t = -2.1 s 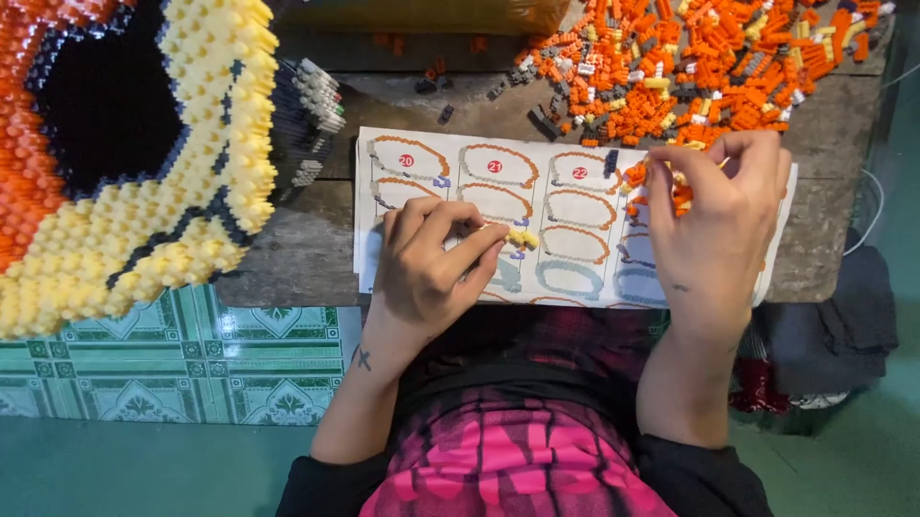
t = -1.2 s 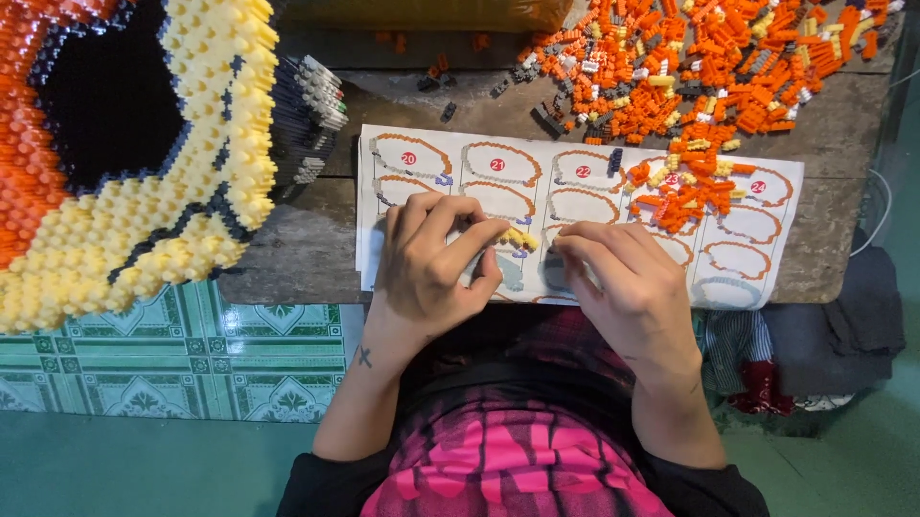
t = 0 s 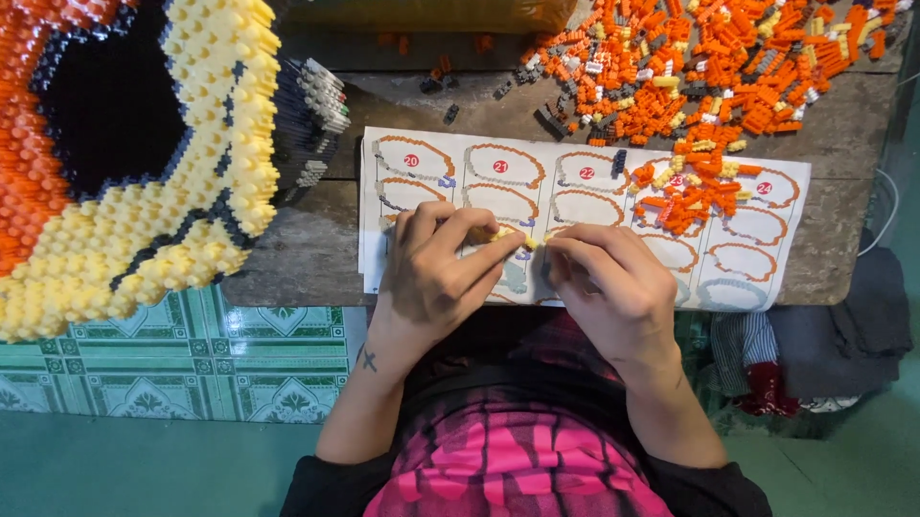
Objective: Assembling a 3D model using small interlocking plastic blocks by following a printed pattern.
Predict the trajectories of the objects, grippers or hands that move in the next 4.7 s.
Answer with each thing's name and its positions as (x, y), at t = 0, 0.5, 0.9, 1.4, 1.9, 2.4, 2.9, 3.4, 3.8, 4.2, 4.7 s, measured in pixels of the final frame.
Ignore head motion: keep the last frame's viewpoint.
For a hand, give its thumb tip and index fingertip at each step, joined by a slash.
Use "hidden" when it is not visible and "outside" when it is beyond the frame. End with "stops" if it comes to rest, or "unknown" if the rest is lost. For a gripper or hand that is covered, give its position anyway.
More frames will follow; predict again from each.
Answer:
long yellow block: (663, 178) (663, 178) (663, 178) (663, 178) (663, 178) (663, 177) (903, 209) hidden hidden hidden hidden
small yellow block: (736, 145) (736, 145) (736, 145) (736, 145) (736, 145) (736, 145) (736, 145) (736, 145) (740, 143) (643, 211) (568, 215)
left hand: (508, 247)/(517, 238) (509, 248)/(515, 240) (507, 246)/(515, 241) (507, 246)/(516, 240) (501, 246)/(518, 237) (498, 243)/(517, 239) (497, 245)/(516, 241) (501, 244)/(518, 240) (499, 242)/(515, 239) (492, 240)/(510, 232) (481, 236)/(503, 221)
right hand: (561, 246)/(551, 248) (553, 252)/(542, 248) (553, 247)/(544, 248) (549, 247)/(539, 252) (702, 178)/(701, 175) (685, 172)/(673, 158) (901, 211)/(905, 212) (750, 145)/(754, 140) (753, 148)/(764, 142) (651, 223)/(652, 206) (584, 221)/(586, 214)

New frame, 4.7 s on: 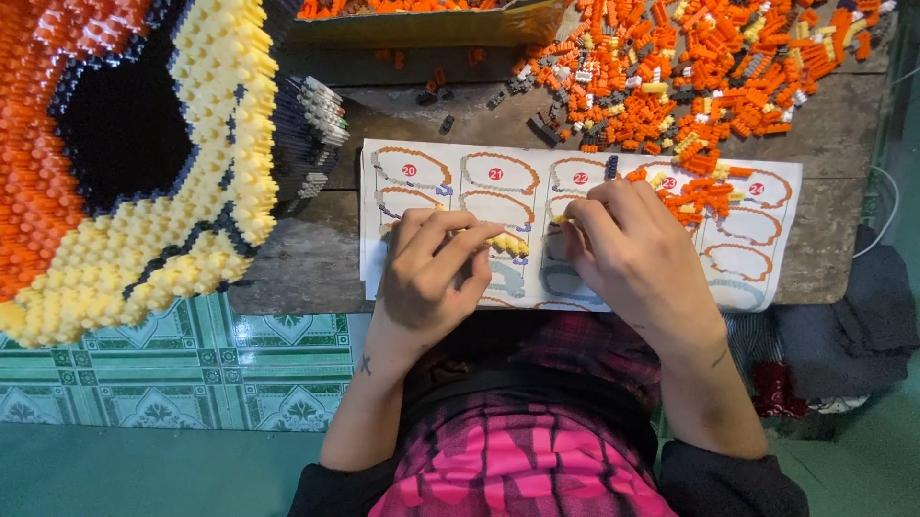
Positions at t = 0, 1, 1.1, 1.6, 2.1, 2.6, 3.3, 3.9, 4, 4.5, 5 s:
small yellow block: (562, 220) (588, 212) stops
left hand: (478, 241)/(499, 227) (502, 249)/(508, 247) (504, 248)/(510, 245) (493, 239)/(497, 214) (500, 238)/(503, 201) (501, 238)/(502, 201) (502, 239)/(503, 200) (503, 237)/(503, 200) (503, 238)/(505, 201) stops
right hand: (580, 224)/(581, 218) (569, 247)/(555, 246) (569, 249)/(554, 248) (558, 249)/(546, 245) (557, 252)/(547, 243) (556, 253)/(547, 244) (560, 244)/(544, 244) stops

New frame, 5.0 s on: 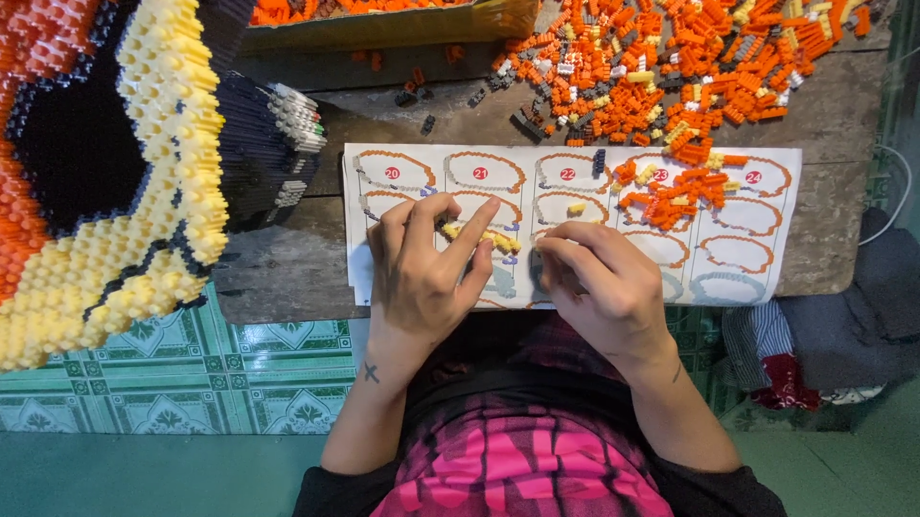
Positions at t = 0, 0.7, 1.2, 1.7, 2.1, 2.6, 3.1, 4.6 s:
small yellow block: (575, 208) (575, 208) (575, 208) (575, 208) (575, 208) (570, 210) hidden (519, 243)
left hand: (488, 238)/(496, 203) (500, 246)/(500, 243) (498, 245)/(498, 242) (498, 243)/(498, 243) (499, 245)/(496, 242) (495, 242)/(495, 243) stops
right hand: (542, 243)/(535, 241) (539, 247)/(531, 246) (532, 248)/(525, 250) (533, 248)/(524, 250) (534, 254)/(523, 251) (577, 208)/(576, 202) (543, 257)/(539, 250) (532, 242)/(529, 244)

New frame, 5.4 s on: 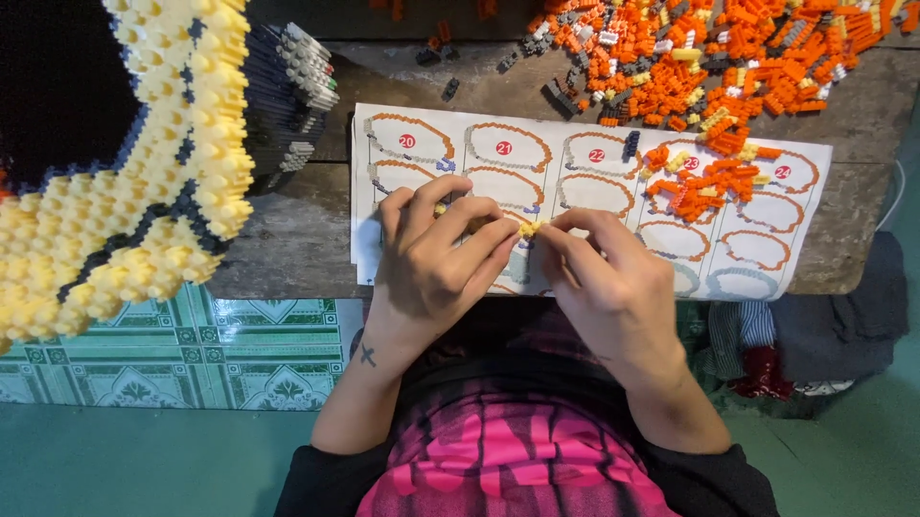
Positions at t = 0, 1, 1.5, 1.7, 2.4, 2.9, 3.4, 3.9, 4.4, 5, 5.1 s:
tiny yellow block: (645, 169) (642, 154) (642, 152) (641, 190) (577, 215) (560, 218) (544, 222) (539, 223) hidden hidden hidden
left hand: (512, 226)/(510, 227) (497, 220)/(505, 228) (498, 218)/(505, 226) (495, 215)/(504, 222) (498, 217)/(506, 219) (513, 228)/(529, 226) stops
right hand: (555, 236)/(546, 233) (646, 153)/(658, 162) (649, 152)/(659, 150) (641, 186)/(646, 186) (579, 226)/(582, 231) (570, 230)/(577, 228) (553, 239)/(553, 228) (548, 238)/(549, 227) stops

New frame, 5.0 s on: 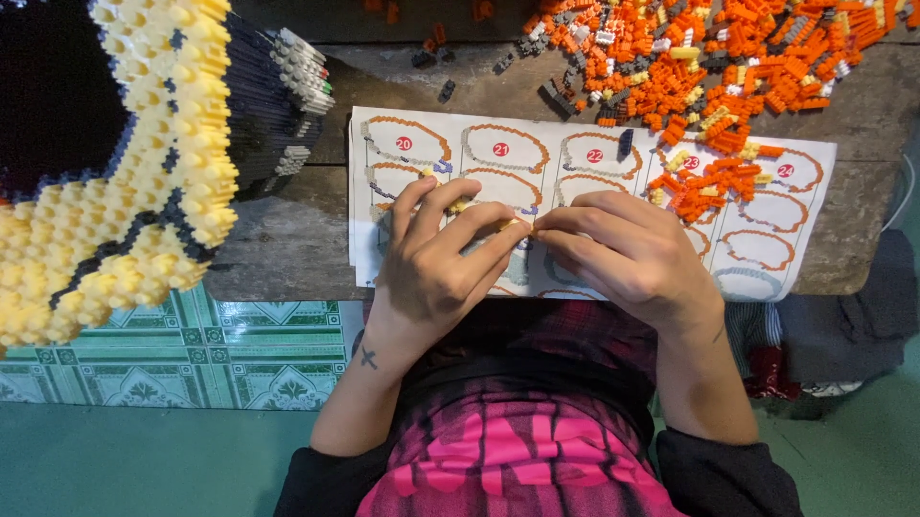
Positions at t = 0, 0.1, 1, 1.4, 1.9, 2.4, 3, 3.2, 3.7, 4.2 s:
small yellow block: (658, 197) (658, 197) (658, 197) (658, 197) (658, 197) (658, 197) (658, 197) (652, 193) (591, 221) hidden
right hand: (547, 246)/(539, 232) (546, 243)/(541, 230) (543, 245)/(549, 234) (535, 236)/(555, 239) (546, 231)/(563, 241) (564, 247)/(563, 225) (680, 188)/(677, 183) (659, 194)/(663, 193) (590, 233)/(591, 230) (568, 237)/(570, 231)

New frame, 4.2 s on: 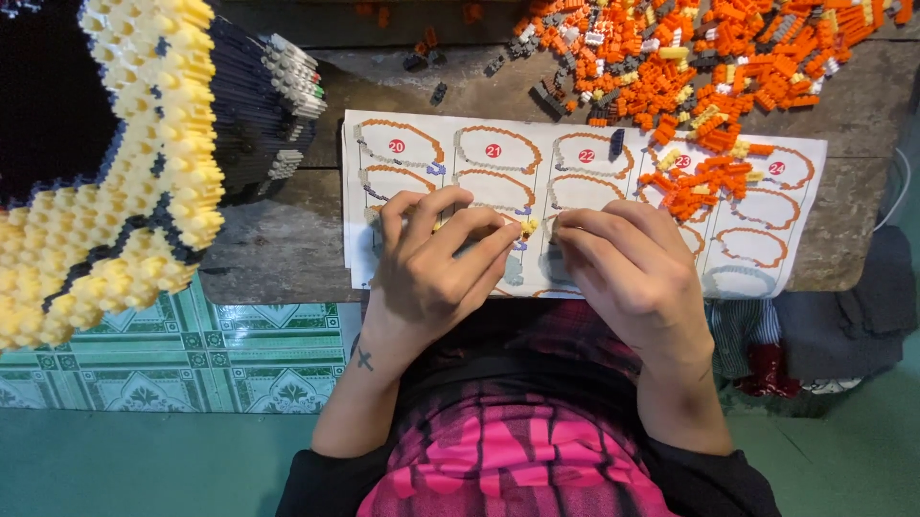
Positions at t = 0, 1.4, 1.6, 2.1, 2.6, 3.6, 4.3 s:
right hand: (561, 238)/(563, 231) (544, 229)/(542, 232) (541, 225)/(542, 227) (547, 219)/(549, 223) (537, 233)/(545, 229) (547, 222)/(543, 225) (566, 242)/(539, 225)

